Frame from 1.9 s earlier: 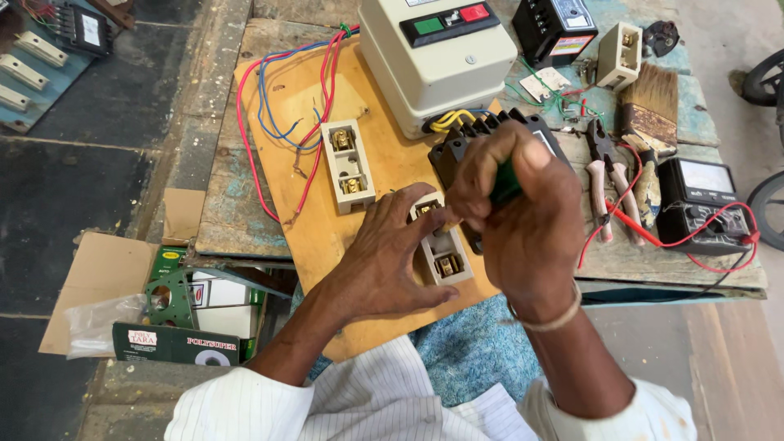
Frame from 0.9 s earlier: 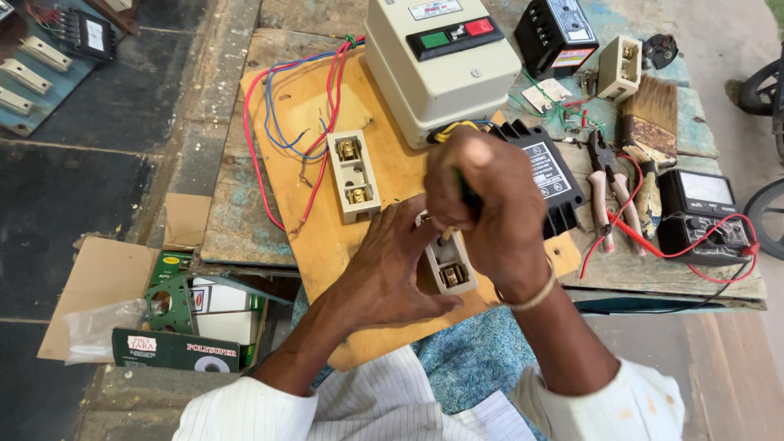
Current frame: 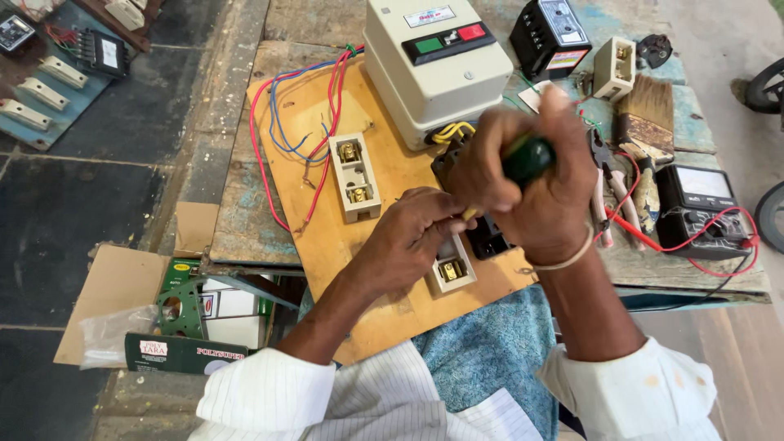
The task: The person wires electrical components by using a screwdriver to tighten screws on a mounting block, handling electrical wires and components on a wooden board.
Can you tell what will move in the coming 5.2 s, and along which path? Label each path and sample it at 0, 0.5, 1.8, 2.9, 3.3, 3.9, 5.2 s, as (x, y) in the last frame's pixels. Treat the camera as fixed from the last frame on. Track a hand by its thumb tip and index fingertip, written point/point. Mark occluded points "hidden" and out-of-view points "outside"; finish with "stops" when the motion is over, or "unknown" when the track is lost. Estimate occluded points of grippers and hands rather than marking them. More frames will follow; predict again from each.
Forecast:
green-handled screwdriver: (508, 175) (482, 194) (524, 175) (552, 196) (507, 201) (534, 192) (533, 212)
left hand: (455, 226)/(475, 210) (469, 226)/(481, 216) (477, 236)/(469, 209) (444, 229)/(467, 221) (461, 243)/(465, 234) (448, 248)/(468, 231) (445, 297)/(461, 247)
right hand: (566, 93)/(509, 189) (526, 110)/(480, 163) (576, 95)/(514, 176) (684, 138)/(590, 182) (585, 141)/(521, 175) (578, 130)/(519, 197) (629, 167)/(550, 208)

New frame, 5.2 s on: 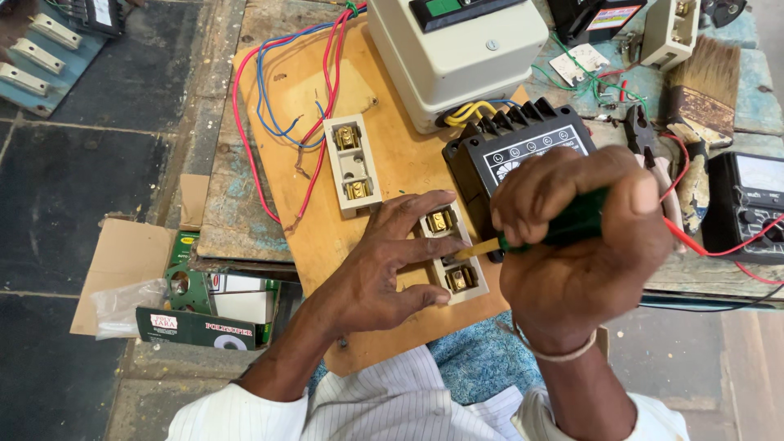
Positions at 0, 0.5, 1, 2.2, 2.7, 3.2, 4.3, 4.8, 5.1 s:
green-handled screwdriver: (539, 233) (517, 233) (501, 227) (489, 224) (507, 226) (482, 228) (508, 229) (503, 230) (496, 236)
left hand: (443, 307)/(461, 253) (444, 308)/(463, 247) (447, 308)/(458, 244) (450, 250)/(455, 245) (466, 270)/(471, 243) (454, 246)/(461, 232) (460, 246)/(474, 237) (448, 229)/(476, 228) (451, 241)/(485, 228)
right hand: (663, 187)/(561, 228) (624, 178)/(538, 207) (563, 154)/(514, 184) (535, 146)/(481, 245) (536, 152)/(485, 269) (554, 150)/(472, 213) (552, 140)/(463, 228) (590, 151)/(501, 200) (584, 134)/(488, 207)

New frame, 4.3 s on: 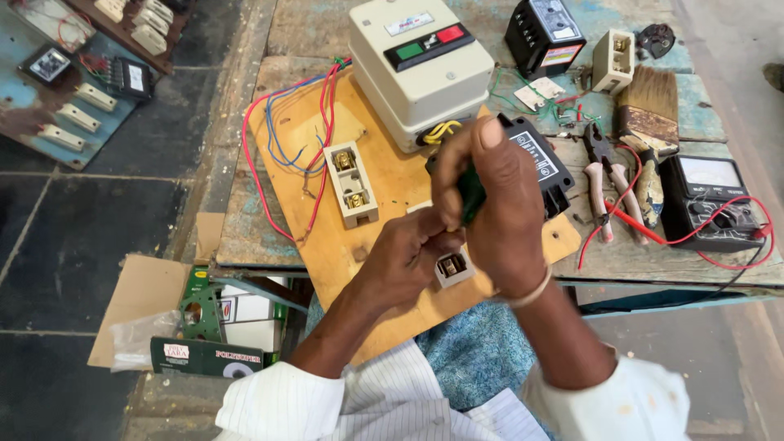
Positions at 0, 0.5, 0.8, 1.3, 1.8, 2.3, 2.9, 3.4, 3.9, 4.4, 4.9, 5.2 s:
green-handled screwdriver: (469, 202) (467, 204) (464, 211) (471, 207) (476, 204) (460, 212) (463, 199) (456, 211) (457, 211) (464, 198) (475, 198) (476, 200)
right hand: (487, 133)/(439, 208) (510, 136)/(468, 187) (512, 128)/(457, 192) (515, 132)/(470, 195) (478, 116)/(467, 217) (492, 133)/(447, 199) (501, 104)/(466, 192) (468, 131)/(420, 212) (489, 141)/(449, 186) (507, 118)/(454, 168) (507, 124)/(439, 195) (507, 126)/(458, 189)

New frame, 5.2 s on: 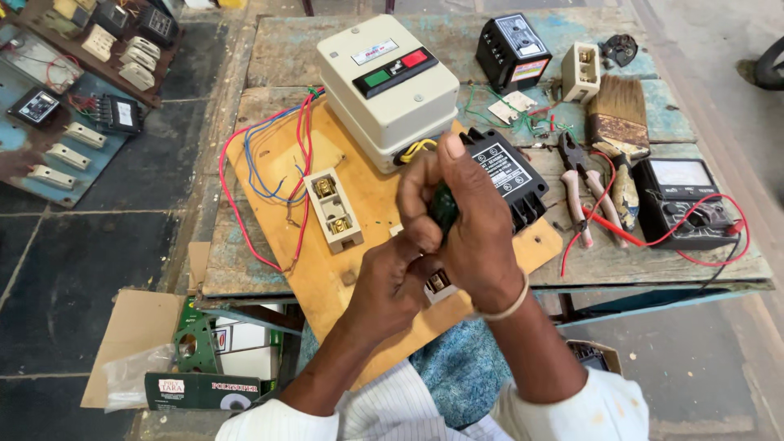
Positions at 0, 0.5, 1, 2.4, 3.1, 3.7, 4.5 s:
green-handled screwdriver: (442, 213) (563, 150) (519, 146) hidden (592, 375) stops
wooden board with mounted electrical components: (381, 218) (381, 218) (381, 218) (414, 238) (425, 157) (413, 103) (416, 113)
left hand: (431, 260)/(443, 241) (465, 276)/(438, 215) (454, 300)/(430, 222) (473, 290)/(480, 241) (414, 111)/(429, 61) (384, 95)/outside (424, 81)/outside
right hand: (462, 141)/(423, 203) (578, 77)/(567, 107) (512, 129)/(517, 118) (512, 284)/(506, 265) (553, 165)/(545, 160) (439, 67)/(417, 78) (433, 65)/(399, 95)

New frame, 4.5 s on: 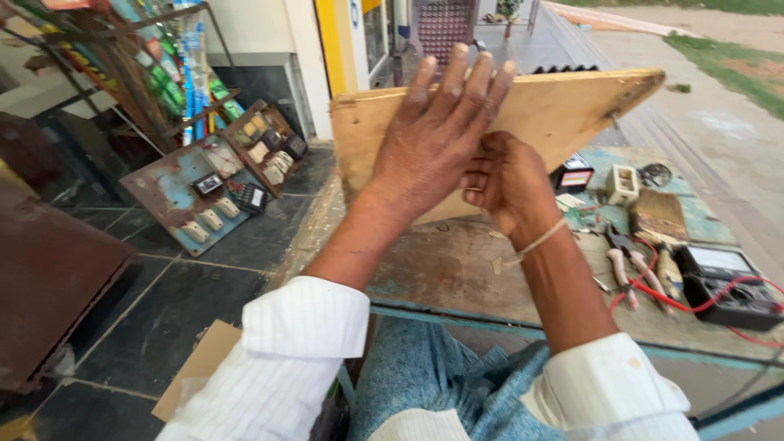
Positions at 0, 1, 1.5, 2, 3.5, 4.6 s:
left hand: (482, 134)/(507, 62) (480, 124)/(502, 54) (482, 126)/(505, 53) (471, 122)/(502, 53) (470, 126)/(489, 56) (468, 126)/(491, 60)
right hand: (487, 140)/(468, 153) (492, 135)/(473, 143) (497, 131)/(473, 150) (509, 136)/(480, 149) (496, 132)/(477, 147) (500, 132)/(479, 154)

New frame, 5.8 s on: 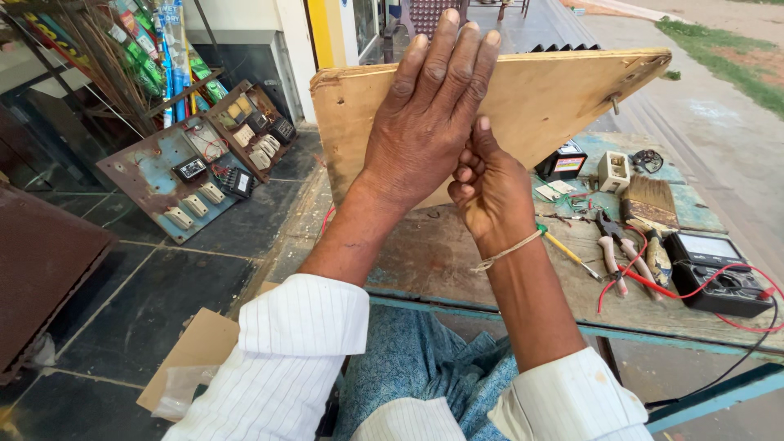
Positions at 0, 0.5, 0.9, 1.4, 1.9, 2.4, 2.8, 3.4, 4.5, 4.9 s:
wooden board with mounted electrical components: (468, 130) (470, 130) (441, 127) (441, 127) (439, 123) (441, 129) (464, 125) (466, 126) stops
left hand: (462, 109)/(484, 40) (460, 115)/(484, 42) (457, 115)/(478, 46) (435, 105)/(479, 42) (432, 114)/(477, 48) (440, 114)/(471, 58) (445, 94)/(485, 36) (461, 113)/(476, 42) (451, 110)/(478, 48) (471, 120)/(480, 54)
right hand: (489, 115)/(473, 138) (500, 119)/(472, 151) (480, 124)/(470, 148) (521, 235)/(533, 245) (617, 239)/(622, 243) (589, 196)/(585, 205) (490, 116)/(460, 146) (478, 122)/(462, 124) (488, 120)/(458, 138) (490, 126)/(464, 143)

